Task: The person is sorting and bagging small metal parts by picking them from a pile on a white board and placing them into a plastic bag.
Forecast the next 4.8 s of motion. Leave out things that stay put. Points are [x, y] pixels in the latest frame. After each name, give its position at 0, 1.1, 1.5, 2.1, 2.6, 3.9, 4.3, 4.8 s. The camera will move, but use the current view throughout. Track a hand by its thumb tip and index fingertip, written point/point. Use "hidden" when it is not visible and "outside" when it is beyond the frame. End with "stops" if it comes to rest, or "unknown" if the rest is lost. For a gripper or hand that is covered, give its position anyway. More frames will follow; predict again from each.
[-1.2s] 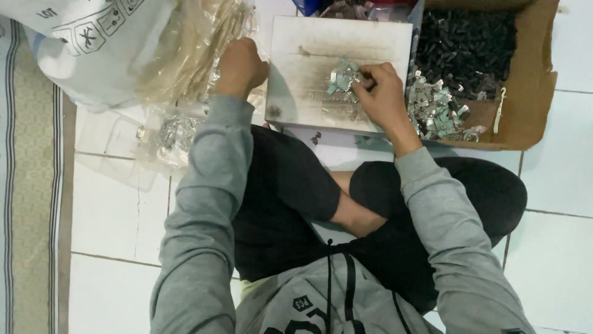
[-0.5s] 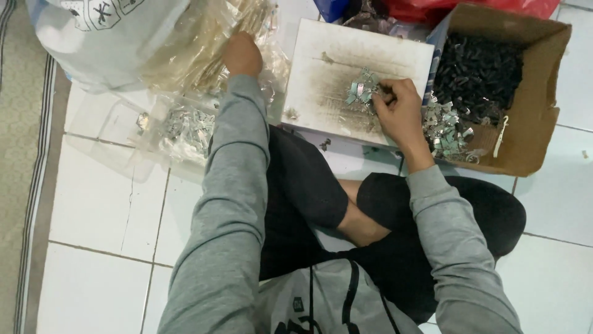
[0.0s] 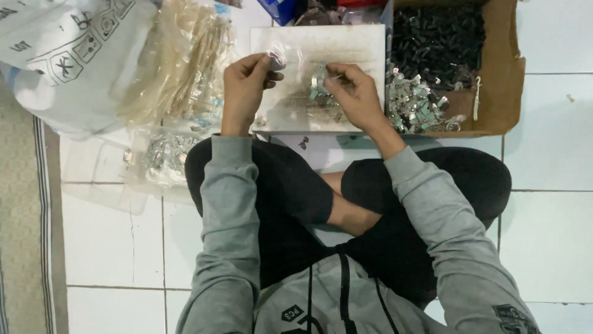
small clear plastic bag: [281, 56] [330, 88] [331, 91] [334, 88] [337, 98] [309, 92] [311, 94] [321, 92]
bunch of small silver metal parts: [321, 83] [331, 109] [331, 109] hidden hidden [324, 85] [323, 83] [327, 83]
left hand: [268, 60]/[275, 59] [323, 84]/[326, 75] [332, 88]/[327, 94] [330, 91]/[323, 89] [340, 111]/[351, 62] [304, 101]/[302, 92] [310, 105]/[307, 86] [318, 105]/[316, 83]
right hand: [327, 84]/[327, 67] [333, 95]/[330, 74] [336, 97]/[333, 78] [344, 84]/[341, 78] [349, 87]/[344, 84] [325, 97]/[332, 80] [332, 94]/[333, 81] [342, 84]/[340, 77]

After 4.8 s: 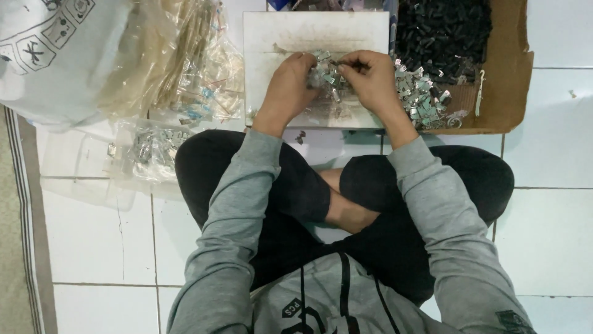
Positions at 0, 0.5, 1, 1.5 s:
left hand: [316, 94]/[315, 69] [323, 92]/[325, 65] [327, 94]/[328, 69] [312, 77]/[303, 47]
right hand: [342, 72]/[340, 64] [339, 83]/[338, 77] [340, 77]/[342, 64] [345, 73]/[351, 54]

